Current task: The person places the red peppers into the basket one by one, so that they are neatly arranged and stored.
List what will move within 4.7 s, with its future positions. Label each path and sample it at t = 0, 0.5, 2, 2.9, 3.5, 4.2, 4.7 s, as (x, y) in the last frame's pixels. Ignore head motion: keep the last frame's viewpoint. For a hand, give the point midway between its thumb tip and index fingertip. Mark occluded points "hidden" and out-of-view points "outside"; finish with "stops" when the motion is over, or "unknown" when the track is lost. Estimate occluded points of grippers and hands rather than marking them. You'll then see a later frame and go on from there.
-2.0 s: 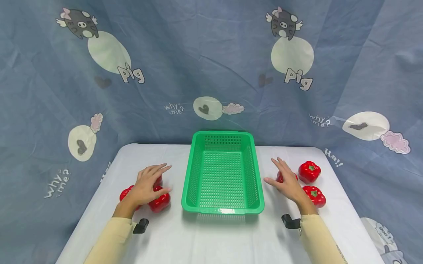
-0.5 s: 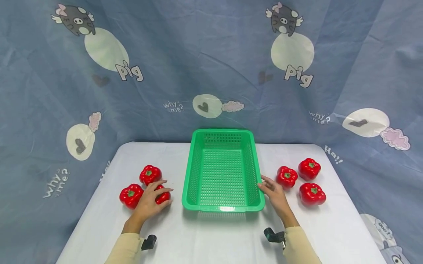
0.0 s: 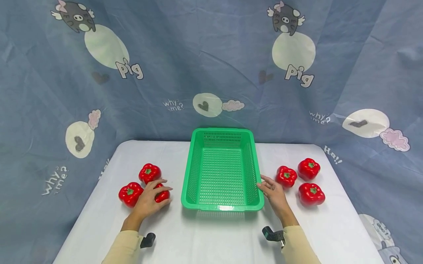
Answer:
red bell pepper: (160, 194) (161, 191) (179, 151) (204, 146) (207, 147) stops
left hand: (165, 194) (166, 192) (180, 147) (206, 146) (208, 148) stops

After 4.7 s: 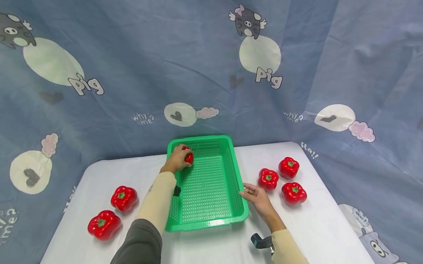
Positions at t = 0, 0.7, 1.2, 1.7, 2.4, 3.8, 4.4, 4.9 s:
left hand: (187, 160) (187, 158) (187, 158) (176, 160) (132, 180) (110, 220) stops

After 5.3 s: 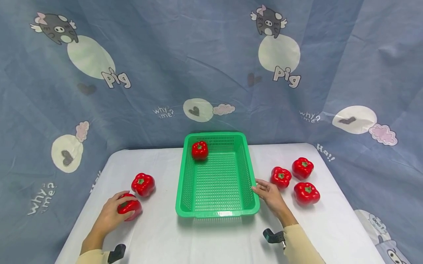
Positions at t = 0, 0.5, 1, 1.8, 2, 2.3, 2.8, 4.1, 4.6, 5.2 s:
red bell pepper: (130, 207) (131, 201) (135, 196) (149, 178) (153, 176) (159, 171) (166, 165) (197, 159) (199, 162) (207, 188)
left hand: (130, 206) (133, 199) (137, 194) (149, 179) (154, 176) (159, 172) (166, 166) (194, 161) (197, 164) (197, 168)

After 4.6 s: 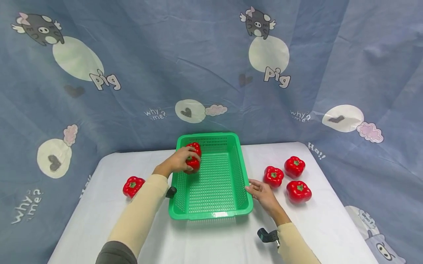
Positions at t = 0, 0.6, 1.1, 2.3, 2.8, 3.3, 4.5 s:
red bell pepper: (191, 164) (200, 190) (200, 190) (199, 195) (199, 194) (198, 187) (196, 176)
left hand: (190, 165) (191, 170) (192, 170) (202, 197) (199, 195) (197, 186) (192, 176)

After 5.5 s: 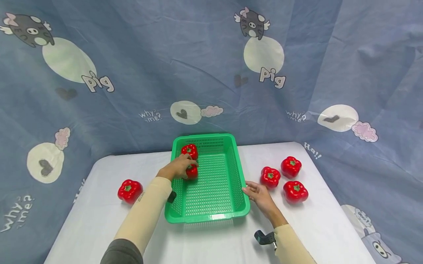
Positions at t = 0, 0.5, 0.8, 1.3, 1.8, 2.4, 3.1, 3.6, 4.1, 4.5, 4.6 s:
red bell pepper: (130, 191) (130, 191) (130, 191) (130, 191) (130, 191) (130, 191) (131, 191) (135, 188) (143, 176) (146, 174) (148, 173)
left hand: (187, 172) (186, 170) (186, 169) (187, 169) (181, 165) (141, 176) (131, 189) (134, 185) (140, 175) (144, 173) (146, 173)

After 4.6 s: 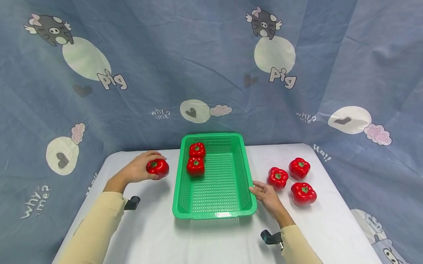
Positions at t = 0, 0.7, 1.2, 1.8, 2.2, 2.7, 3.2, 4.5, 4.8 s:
red bell pepper: (157, 169) (172, 166) (183, 169) (193, 174) (198, 176) (199, 179) (195, 183) stops
left hand: (155, 169) (170, 167) (180, 170) (190, 177) (194, 178) (196, 181) (191, 184) (192, 186) (189, 178)

